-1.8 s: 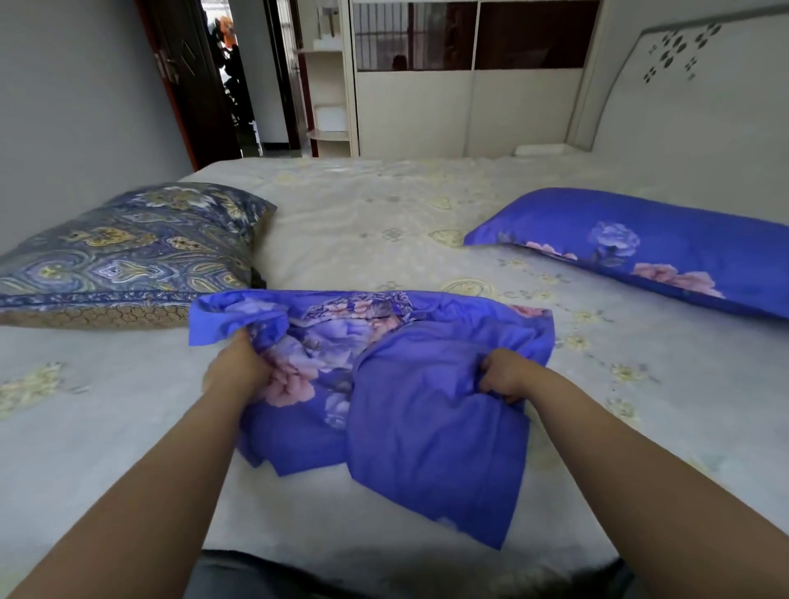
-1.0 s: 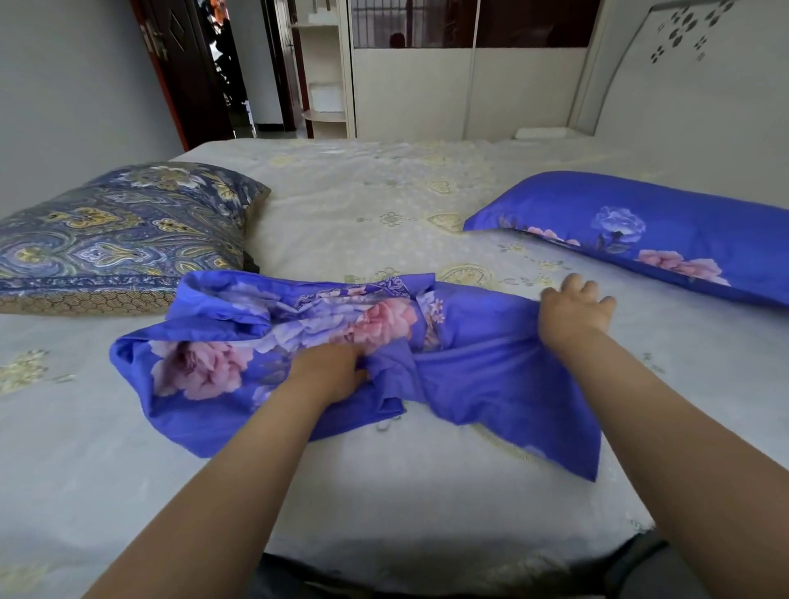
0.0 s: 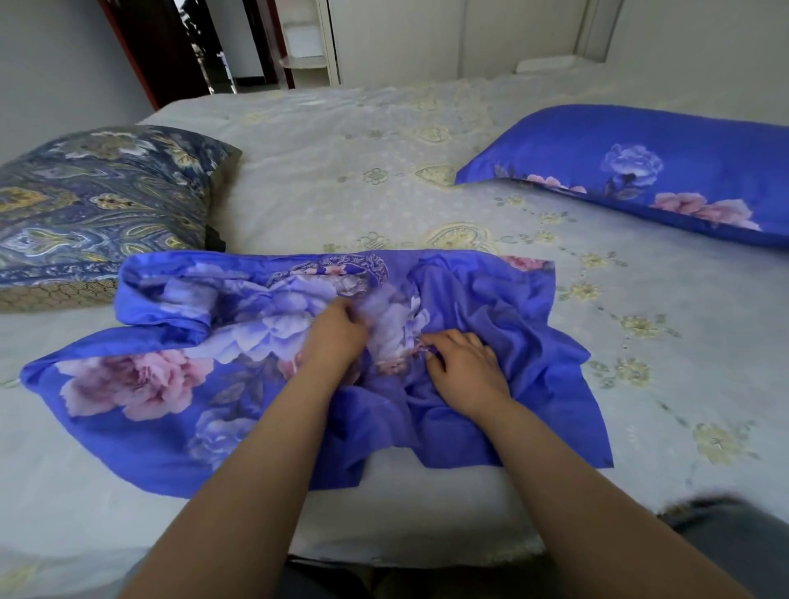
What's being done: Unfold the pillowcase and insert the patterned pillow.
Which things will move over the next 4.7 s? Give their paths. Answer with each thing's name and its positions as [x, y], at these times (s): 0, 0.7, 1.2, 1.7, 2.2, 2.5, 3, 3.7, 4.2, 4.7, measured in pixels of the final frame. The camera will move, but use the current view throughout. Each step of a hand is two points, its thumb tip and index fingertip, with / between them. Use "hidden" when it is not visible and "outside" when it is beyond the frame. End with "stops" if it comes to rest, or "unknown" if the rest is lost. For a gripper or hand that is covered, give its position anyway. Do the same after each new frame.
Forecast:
navy paisley patterned pillow: [99, 212] [99, 212] [99, 212] [84, 227] [82, 224] [103, 163] [325, 81] [656, 247] [687, 237] [668, 345]
left hand: [349, 308]/[350, 308] [236, 275]/[222, 265] [124, 210]/[95, 250] [105, 255]/[61, 205] [19, 174]/[35, 163] [47, 58]/[25, 36] outside/[336, 14] [414, 347]/[460, 282] [417, 281]/[445, 244] [357, 300]/[367, 234]
right hand: [426, 349]/[421, 331] [345, 321]/[361, 333] [282, 299]/[289, 311] [255, 256]/[251, 264] [237, 261]/[246, 250] [270, 127]/[240, 170] [477, 143]/[449, 120] [511, 312]/[524, 255] [570, 270]/[545, 203] [480, 317]/[506, 292]

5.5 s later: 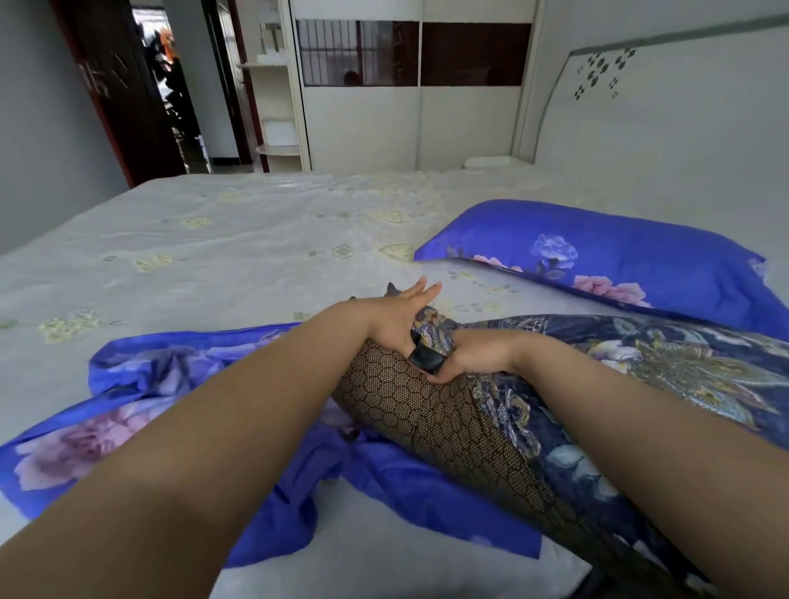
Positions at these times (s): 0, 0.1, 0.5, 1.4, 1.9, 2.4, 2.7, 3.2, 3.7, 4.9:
blue floral pillowcase: [302, 451] [302, 451] [302, 451] [243, 452] [208, 464] [200, 453] [186, 458] [201, 476] [229, 484] [228, 354]
navy paisley patterned pillow: [579, 426] [576, 418] [545, 395] [518, 404] [505, 402] [519, 387] [507, 395] [528, 406] [534, 410] [508, 411]
left hand: [413, 361]/[436, 280] [418, 360]/[431, 285] [415, 346]/[410, 326] [236, 401]/[216, 403] [252, 342]/[235, 379] [219, 318]/[216, 321] [209, 299]/[222, 307] [303, 307]/[290, 292] [322, 297]/[323, 301] [259, 354]/[252, 337]
right hand: [422, 384]/[433, 360] [423, 375]/[437, 356] [429, 364]/[435, 286] [375, 323]/[390, 309] [362, 327]/[370, 304] [365, 401]/[344, 347] [356, 436]/[323, 383] [331, 384]/[301, 321] [329, 397]/[290, 347] [335, 350]/[305, 284]

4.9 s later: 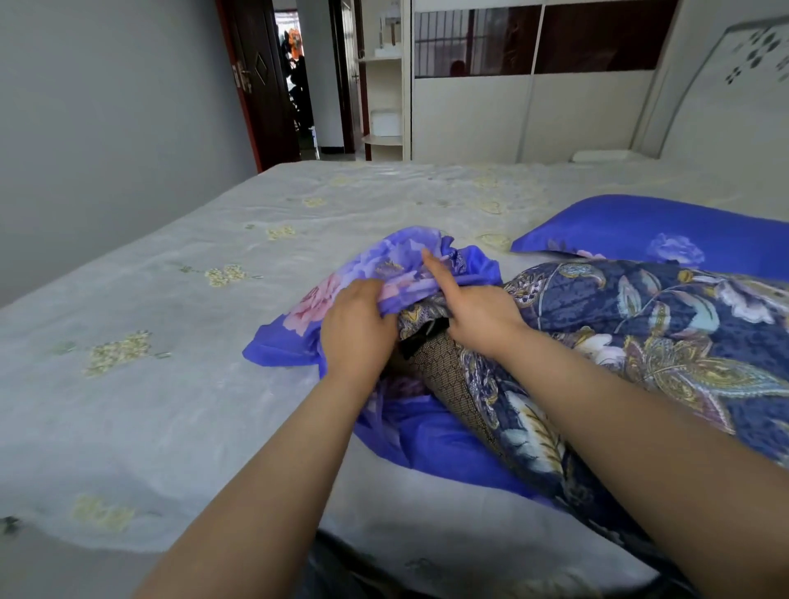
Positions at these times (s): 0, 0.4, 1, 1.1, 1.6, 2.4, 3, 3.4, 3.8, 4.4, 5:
blue floral pillowcase: [370, 296] [359, 255] [363, 246] [362, 246] [383, 265] [394, 213] [387, 254] [365, 257] [352, 268] [370, 258] [364, 268]
navy paisley patterned pillow: [604, 389] [559, 420] [559, 413] [562, 414] [531, 427] [563, 407] [499, 429] [500, 435] [513, 439] [480, 438] [480, 452]
left hand: [384, 305]/[379, 291] [356, 328]/[351, 324] [334, 296]/[345, 288] [338, 291]/[347, 282] [352, 317]/[355, 303] [379, 295]/[386, 288] [358, 275]/[338, 231] [401, 275]/[389, 264] [388, 275]/[406, 278] [370, 278]/[374, 256] [408, 267]/[401, 256]
right hand: [442, 313]/[425, 252] [436, 257]/[443, 262] [440, 247]/[447, 253] [440, 247]/[449, 252] [458, 239]/[455, 240] [476, 219]/[480, 209] [423, 265]/[458, 220] [422, 282]/[460, 229] [416, 288]/[457, 234] [391, 348]/[403, 295] [367, 373]/[404, 309]

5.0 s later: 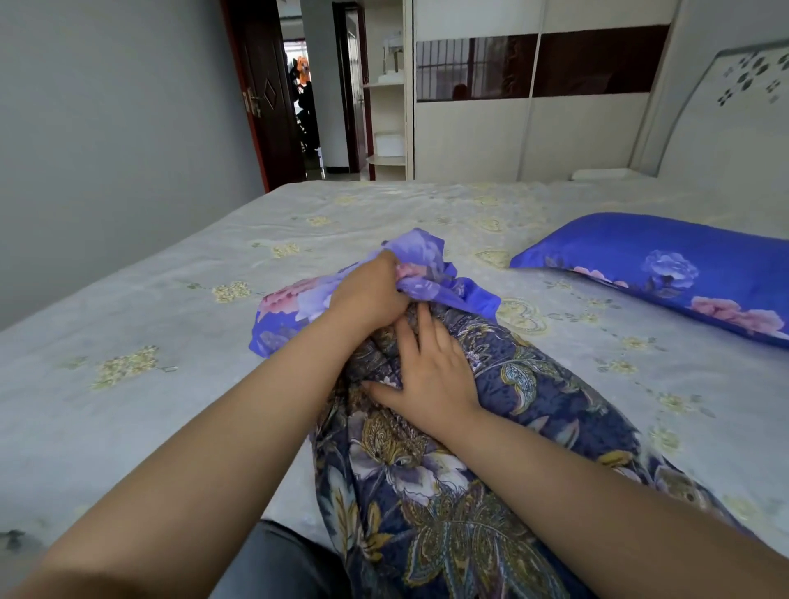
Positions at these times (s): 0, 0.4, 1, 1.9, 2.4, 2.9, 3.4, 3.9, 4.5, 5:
blue floral pillowcase: [364, 284] [388, 266] [381, 285] [360, 315] [363, 320] [378, 344] [333, 323] [327, 359] [318, 370] [317, 370]
navy paisley patterned pillow: [475, 463] [467, 447] [472, 448] [472, 464] [477, 455] [456, 467] [483, 455] [491, 447] [474, 355] [489, 354]
left hand: [405, 284]/[399, 273] [395, 262]/[391, 263] [333, 307]/[334, 292] [371, 381]/[377, 370] [382, 370]/[365, 360] [432, 255]/[414, 266] [282, 210]/[281, 228] [270, 275]/[262, 290] [234, 301]/[228, 310] [305, 333]/[297, 323]
right hand: [365, 385]/[402, 323] [351, 387]/[349, 314] [372, 366]/[388, 304] [428, 344]/[425, 325] [481, 308]/[470, 310] [464, 338]/[468, 327] [514, 302]/[514, 299] [497, 320]/[499, 336] [457, 229]/[452, 211] [362, 336]/[371, 313]

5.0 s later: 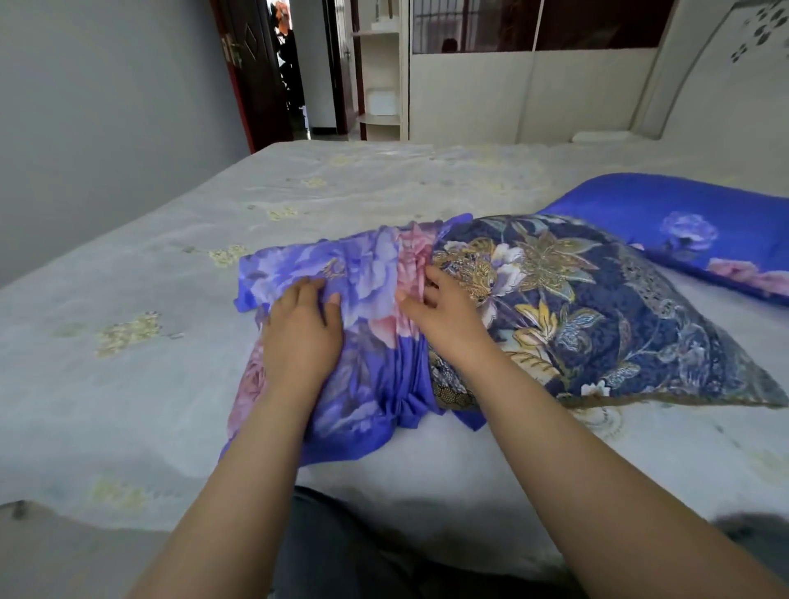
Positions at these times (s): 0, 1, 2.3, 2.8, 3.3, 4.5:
blue floral pillowcase: [345, 333] [355, 319] [417, 336] [408, 342] [420, 339] [450, 340]
navy paisley patterned pillow: [530, 315] [539, 329] [575, 321] [578, 327] [566, 332] [563, 321]
left hand: [331, 295]/[318, 285] [297, 295]/[293, 317] [298, 310]/[280, 321] [300, 311]/[292, 306] [312, 337]/[309, 335] [313, 353]/[308, 376]
right hand: [396, 297]/[402, 273] [410, 377]/[409, 384] [589, 366]/[582, 373] [478, 236]/[490, 254] [503, 207]/[518, 208] [379, 376]/[409, 314]

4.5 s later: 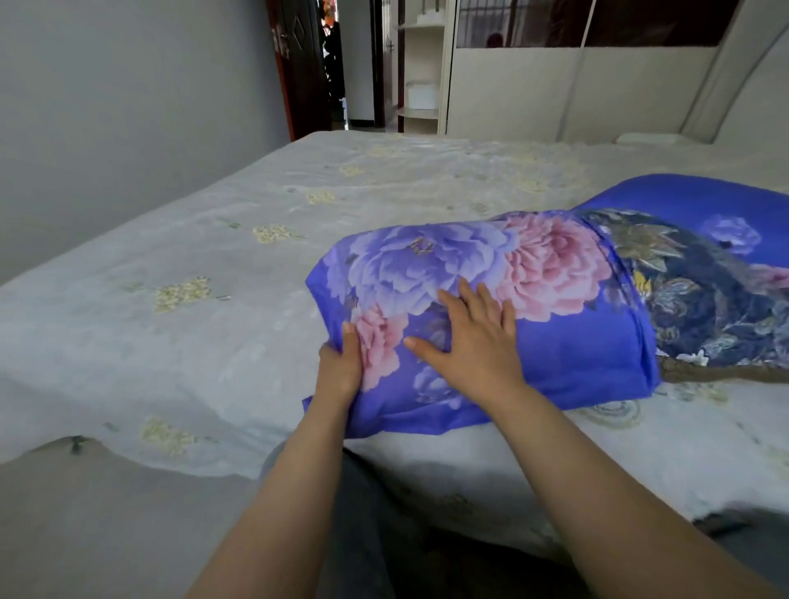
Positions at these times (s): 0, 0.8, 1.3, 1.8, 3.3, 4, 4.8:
blue floral pillowcase: [475, 315] [475, 323] [475, 312] [483, 313] [498, 311] [489, 301] [487, 290]
navy paisley patterned pillow: [586, 303] [561, 311] [561, 306] [570, 307] [594, 302] [607, 303] [617, 299]
left hand: [347, 317]/[340, 341] [328, 353]/[321, 353] [398, 323]/[388, 340] [393, 334]/[390, 313] [423, 310]/[404, 314] [381, 322]/[383, 320] [347, 285]/[358, 289]
right hand: [407, 338]/[438, 288] [391, 342]/[437, 322] [382, 363]/[403, 374] [444, 349]/[449, 368] [484, 335]/[489, 341] [472, 336]/[469, 352] [624, 298]/[609, 320]

